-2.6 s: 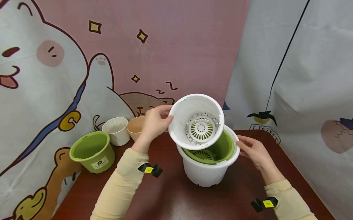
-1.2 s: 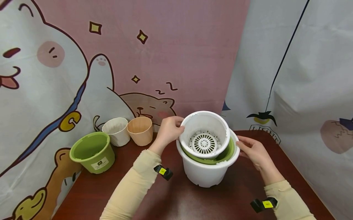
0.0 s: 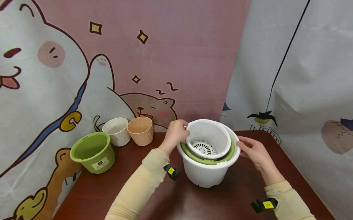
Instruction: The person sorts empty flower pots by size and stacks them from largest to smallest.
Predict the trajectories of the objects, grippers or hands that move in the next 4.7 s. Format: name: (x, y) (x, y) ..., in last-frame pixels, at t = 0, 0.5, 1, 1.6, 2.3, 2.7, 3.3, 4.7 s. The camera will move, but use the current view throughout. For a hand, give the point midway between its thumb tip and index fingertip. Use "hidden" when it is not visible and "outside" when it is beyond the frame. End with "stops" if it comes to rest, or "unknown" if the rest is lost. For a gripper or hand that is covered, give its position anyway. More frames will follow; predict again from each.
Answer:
left hand: (192, 129) (191, 128) (189, 127) (190, 131) (182, 136) (171, 139) (153, 143) (115, 144)

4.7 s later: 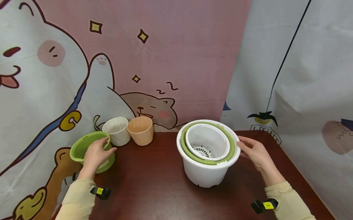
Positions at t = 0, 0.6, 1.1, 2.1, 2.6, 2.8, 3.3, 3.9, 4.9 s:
small green flower pot with label: (93, 152) (93, 152) (93, 152) (93, 151) (93, 152) (94, 152) (99, 151) (104, 150) (118, 146)
left hand: (115, 144) (110, 145) (109, 147) (106, 153) (105, 155) (104, 155) (105, 153) (109, 152) (121, 149)

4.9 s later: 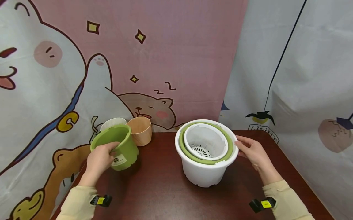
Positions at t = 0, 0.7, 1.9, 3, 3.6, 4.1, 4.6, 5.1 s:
small green flower pot with label: (116, 147) (126, 137) (148, 120) (177, 109) (197, 111) (208, 117) (212, 123) (214, 128)
left hand: (120, 149) (130, 143) (152, 129) (177, 119) (197, 120) (205, 126) (209, 132) (213, 138)

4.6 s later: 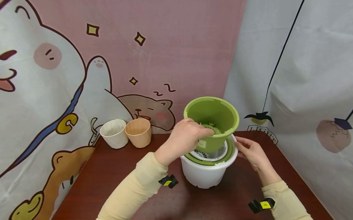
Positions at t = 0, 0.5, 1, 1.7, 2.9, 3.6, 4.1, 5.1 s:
small green flower pot with label: (211, 124) (214, 129) (213, 132) (208, 138) (207, 139) stops
left hand: (208, 133) (212, 139) (211, 144) (208, 149) (208, 153) (205, 152) (195, 146) (172, 141)

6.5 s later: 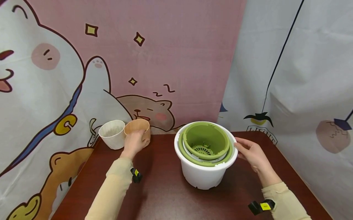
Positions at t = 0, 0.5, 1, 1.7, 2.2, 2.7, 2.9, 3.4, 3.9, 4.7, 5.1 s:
small peach flower pot: (137, 133) (137, 133) (138, 133) (138, 133) (137, 133) (138, 135) (140, 136) (142, 139) (145, 136) (152, 129) (156, 124)
left hand: (151, 136) (150, 135) (149, 137) (149, 138) (147, 141) (147, 142) (148, 142) (149, 143) (152, 140) (156, 136) (159, 131)

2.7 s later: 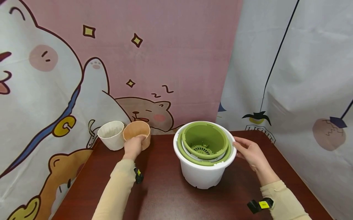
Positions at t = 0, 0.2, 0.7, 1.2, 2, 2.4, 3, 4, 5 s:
small peach flower pot: (137, 135) (139, 137) (141, 139) (144, 137) (151, 129) (155, 124) (160, 117) (171, 108) (195, 114)
left hand: (146, 142) (147, 142) (148, 143) (151, 141) (155, 136) (158, 131) (162, 124) (171, 115) (195, 124)

